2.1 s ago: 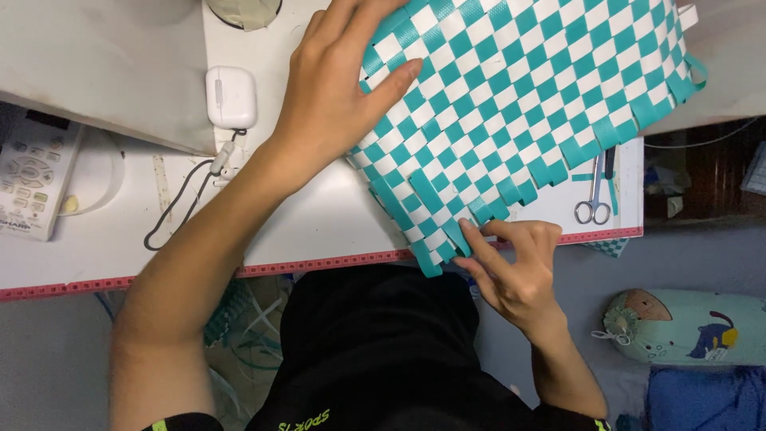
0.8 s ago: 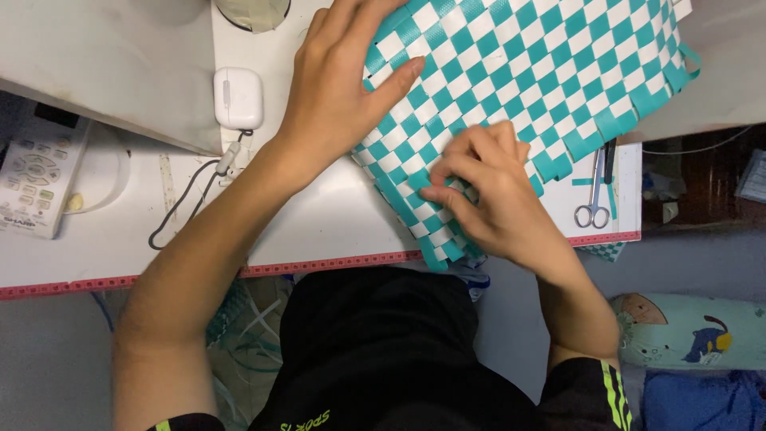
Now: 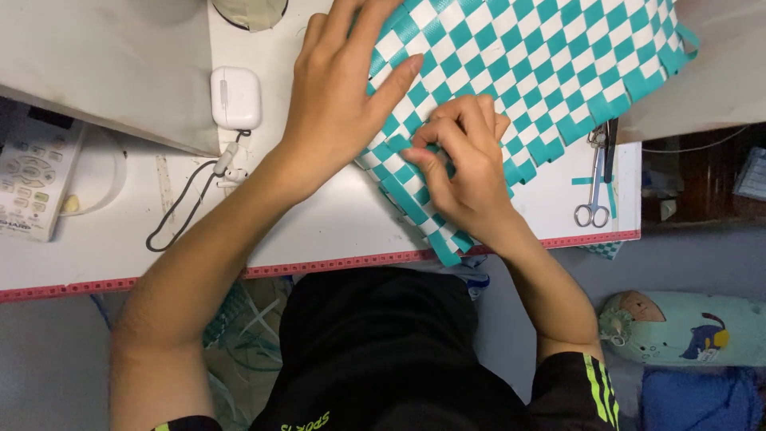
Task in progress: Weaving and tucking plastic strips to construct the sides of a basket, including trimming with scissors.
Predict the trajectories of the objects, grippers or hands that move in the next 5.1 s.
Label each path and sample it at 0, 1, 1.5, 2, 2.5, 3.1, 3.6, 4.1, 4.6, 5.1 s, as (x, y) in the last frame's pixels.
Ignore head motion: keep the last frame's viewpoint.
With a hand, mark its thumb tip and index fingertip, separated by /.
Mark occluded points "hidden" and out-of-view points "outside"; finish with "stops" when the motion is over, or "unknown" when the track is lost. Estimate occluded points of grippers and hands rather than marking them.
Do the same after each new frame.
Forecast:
left hand: (412, 55)/outside (417, 52)/outside (416, 53)/outside (414, 52)/outside (411, 49)/outside (411, 53)/outside (452, 175)/(415, 133) (459, 144)/(427, 160) (456, 132)/(419, 150) (446, 120)/(414, 138)
right hand: (411, 145)/(416, 147) (485, 230)/(487, 243) (471, 219)/(472, 225) (481, 227)/(473, 226) (469, 224)/(498, 249) (468, 213)/(488, 235) (468, 210)/(466, 218) (469, 211)/(464, 214) (468, 225)/(458, 221) (469, 226)/(461, 217)

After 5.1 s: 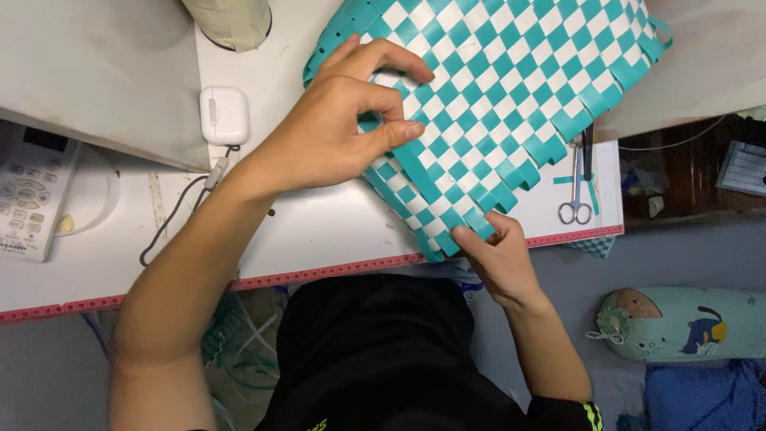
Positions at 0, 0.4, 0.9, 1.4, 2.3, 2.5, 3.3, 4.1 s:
left hand: (422, 127)/(393, 146) (420, 124)/(392, 143) (420, 130)/(390, 148) (413, 140)/(381, 150) (395, 155)/(376, 156) (394, 141)/(364, 146) (393, 149)/(394, 148) (389, 150)/(375, 158)
right hand: (455, 229)/(447, 220) (480, 199)/(454, 189) (465, 190)/(453, 191) (475, 201)/(495, 241) (465, 197)/(468, 232) (463, 195)/(472, 233) (458, 191)/(465, 229) (462, 202)/(474, 242)

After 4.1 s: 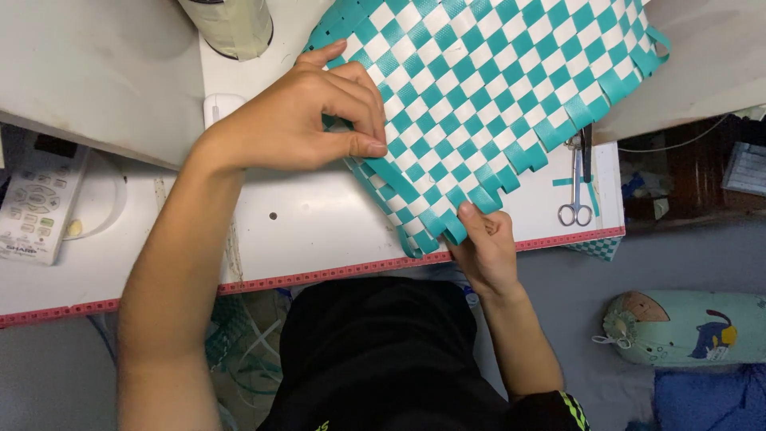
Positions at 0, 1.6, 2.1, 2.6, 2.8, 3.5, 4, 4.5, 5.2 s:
teal and white woven basket: (472, 96) (487, 89) (484, 90) (480, 90) (481, 89) (475, 86) (474, 86) stops
left hand: (386, 154)/(372, 163) (385, 151)/(369, 159) (385, 151)/(369, 159) (385, 152)/(368, 161) (391, 149)/(369, 159) (411, 128)/(404, 115) (410, 133)/(416, 94) (408, 131)/(414, 90) (400, 107)/(414, 58)

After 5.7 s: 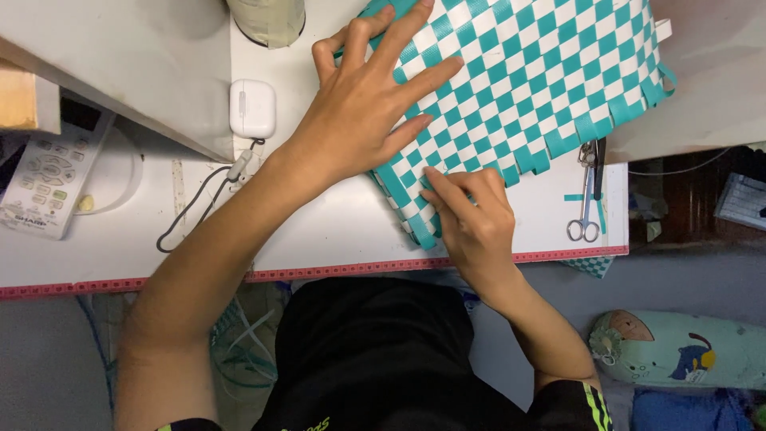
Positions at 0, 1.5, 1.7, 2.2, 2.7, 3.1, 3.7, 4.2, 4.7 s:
left hand: (428, 110)/(454, 65) (425, 111)/(455, 70) (425, 111)/(454, 71) (416, 152)/(408, 152) (400, 146)/(396, 153) (409, 153)/(396, 156) (410, 133)/(392, 151) (409, 127)/(396, 143) (389, 120)/(398, 133)
right hand: (428, 184)/(429, 172) (432, 194)/(429, 183) (425, 192)/(423, 182) (429, 181)/(419, 172) (423, 176)/(414, 170) (421, 179)/(412, 171) (457, 210)/(460, 191) (432, 215)/(432, 229) (423, 206)/(439, 233)

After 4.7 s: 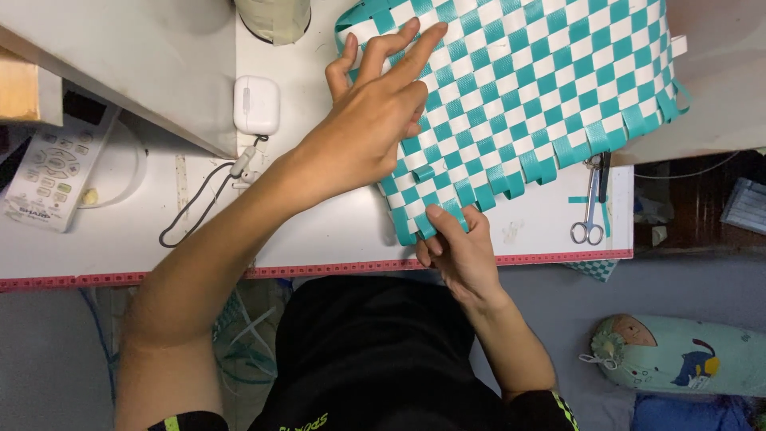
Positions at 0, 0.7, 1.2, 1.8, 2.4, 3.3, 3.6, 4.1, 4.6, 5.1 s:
left hand: (395, 118)/(403, 132) (401, 86)/(395, 94) (412, 111)/(379, 114) (404, 96)/(378, 104) (404, 94)/(377, 103) (405, 94)/(381, 100) (403, 95)/(378, 99) stops
right hand: (427, 206)/(442, 233) (427, 205)/(445, 230) (422, 201)/(436, 237) (423, 207)/(416, 190) (464, 196)/(435, 173) (493, 185)/(488, 158) (487, 173)/(505, 194) (526, 176)/(502, 151) (526, 173)/(527, 218) (551, 145)/(557, 185)

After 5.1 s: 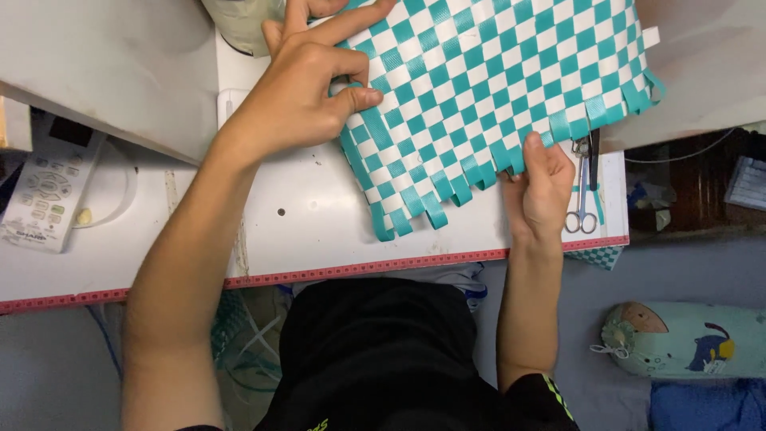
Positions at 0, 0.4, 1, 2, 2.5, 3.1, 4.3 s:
right hand: (532, 137)/(542, 177) (568, 130)/(565, 165) (598, 116)/(591, 95) (681, 97)/(629, 57) (641, 85)/(623, 65) (653, 90)/(630, 59) unknown

